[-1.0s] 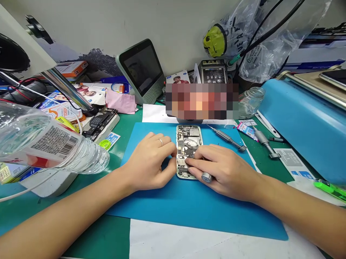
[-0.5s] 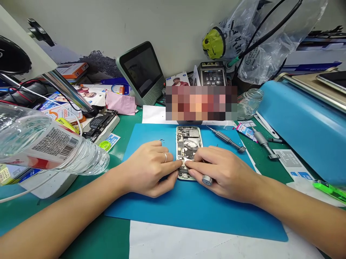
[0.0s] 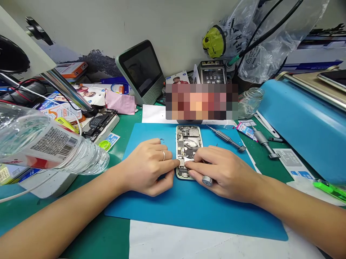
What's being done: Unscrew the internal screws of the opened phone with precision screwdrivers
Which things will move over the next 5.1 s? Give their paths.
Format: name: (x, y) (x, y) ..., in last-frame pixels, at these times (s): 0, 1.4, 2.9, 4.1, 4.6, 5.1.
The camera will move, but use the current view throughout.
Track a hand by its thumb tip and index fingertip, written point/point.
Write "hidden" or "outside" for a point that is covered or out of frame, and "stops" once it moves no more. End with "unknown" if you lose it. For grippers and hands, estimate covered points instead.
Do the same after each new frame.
light gray precision screwdriver: (208, 180) (208, 179) (208, 179) (212, 171) (208, 167) (206, 167)
left hand: (174, 168)/(177, 169) (171, 168)/(174, 173) (172, 175)/(179, 175) (179, 172)/(180, 170) (180, 173)/(180, 169) (182, 174)/(180, 169)
right hand: (191, 171)/(186, 169) (191, 171)/(187, 170) (190, 171)/(186, 169) (204, 177)/(189, 163) (196, 172)/(192, 161) (195, 172)/(190, 161)

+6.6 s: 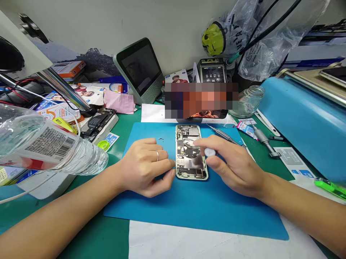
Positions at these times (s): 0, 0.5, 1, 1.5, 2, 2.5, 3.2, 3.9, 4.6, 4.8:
light gray precision screwdriver: (210, 153) (227, 135) (222, 132) (231, 131) (230, 131) (222, 143) (212, 137) (211, 143) stops
left hand: (174, 169)/(173, 169) (185, 180)/(190, 165) (191, 202)/(191, 191) (187, 185)/(190, 187) (187, 183)/(190, 186) (187, 190)/(190, 195) (187, 194)/(185, 199) stops
right hand: (208, 160)/(193, 146) (232, 131)/(216, 123) (219, 136)/(211, 122) (224, 130)/(225, 113) (227, 124)/(226, 114) (235, 162)/(221, 163) (223, 158)/(207, 152) (239, 156)/(224, 146) (223, 156)/(222, 154) (225, 155)/(221, 155)

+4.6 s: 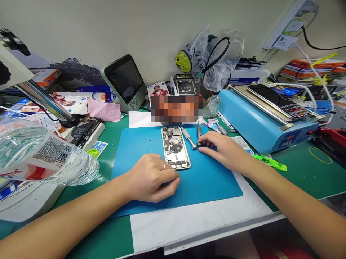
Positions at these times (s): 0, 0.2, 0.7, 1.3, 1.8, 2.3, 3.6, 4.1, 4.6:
light gray precision screwdriver: (189, 138) (189, 138) (187, 138) (196, 130) (195, 131) (197, 136) (225, 153) (212, 158) (168, 148)
left hand: (178, 178)/(175, 183) (178, 178)/(175, 183) (178, 178)/(173, 185) (178, 177)/(174, 185) (178, 177)/(175, 184) (178, 177)/(175, 184) (177, 179)/(178, 185) (184, 179)/(180, 173) (174, 169)/(165, 180)
right hand: (200, 147)/(199, 145) (200, 146)/(198, 147) (194, 148)/(191, 148) (200, 136)/(199, 138) (200, 139)/(198, 140) (201, 146)/(200, 147) (226, 147)/(222, 165) (206, 162)/(195, 151) (178, 164)/(189, 118)

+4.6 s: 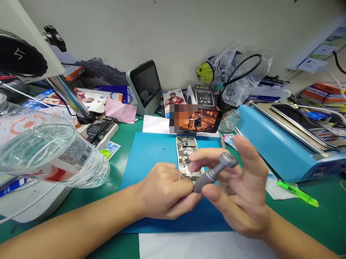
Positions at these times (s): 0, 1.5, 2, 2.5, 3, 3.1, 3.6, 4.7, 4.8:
light gray precision screwdriver: (212, 173) (184, 158) (183, 159) (182, 159) (193, 154) (204, 150) (218, 152) (224, 144) (223, 144)
left hand: (198, 190)/(184, 201) (212, 234)/(183, 216) (210, 229)/(183, 217) (211, 224)/(184, 215) (197, 187)/(181, 198) (185, 162)/(179, 176) (194, 167)/(194, 150) (188, 162)/(192, 153) (187, 161)/(193, 152)
right hand: (210, 188)/(240, 140) (187, 162)/(182, 158) (186, 163)/(184, 156) (185, 163)/(180, 159) (193, 160)/(195, 150) (203, 155)/(210, 143) (216, 156)/(231, 135) (219, 148)/(240, 124) (217, 148)/(237, 124)

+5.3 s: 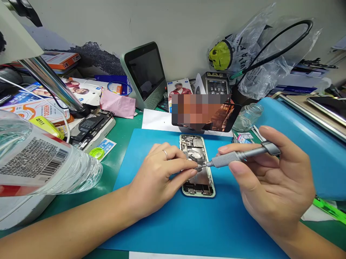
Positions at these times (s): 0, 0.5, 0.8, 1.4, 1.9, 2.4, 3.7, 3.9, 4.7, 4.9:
left hand: (193, 168)/(199, 167) (193, 169)/(199, 168) (193, 169)/(199, 167) (194, 169)/(197, 167) (192, 169)/(196, 170) (192, 169)/(196, 171) stops
right hand: (229, 163)/(267, 128) (227, 161)/(263, 127) (230, 160)/(265, 129) (230, 161)/(266, 129) (227, 162)/(263, 128) (229, 161)/(264, 129) (226, 165)/(264, 133) (225, 164)/(261, 132) stops

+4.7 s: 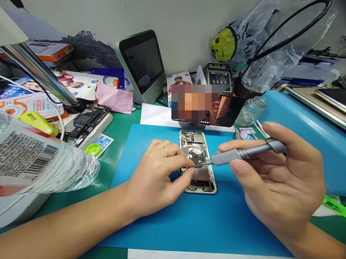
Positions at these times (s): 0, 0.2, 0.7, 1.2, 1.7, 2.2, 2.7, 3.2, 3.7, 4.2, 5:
light gray precision screwdriver: (242, 153) (241, 153) (240, 154) (241, 154) (241, 155) (241, 154) (241, 154) (242, 154) (242, 154) (240, 151) (216, 161)
left hand: (191, 167)/(195, 170) (191, 166)/(196, 169) (191, 166)/(196, 169) (190, 167)/(196, 170) (191, 167)/(196, 169) (191, 167)/(196, 170) (190, 166)/(197, 170) (191, 167)/(197, 171) (191, 167)/(196, 169) (198, 202)/(193, 204) (205, 210)/(195, 172)
right hand: (227, 160)/(274, 123) (227, 160)/(272, 124) (227, 161)/(271, 125) (228, 161)/(274, 125) (228, 160)/(272, 125) (228, 160)/(273, 123) (227, 161)/(273, 125) (228, 161)/(276, 123) (228, 160)/(277, 123) (226, 156)/(265, 122) (209, 169)/(225, 140)

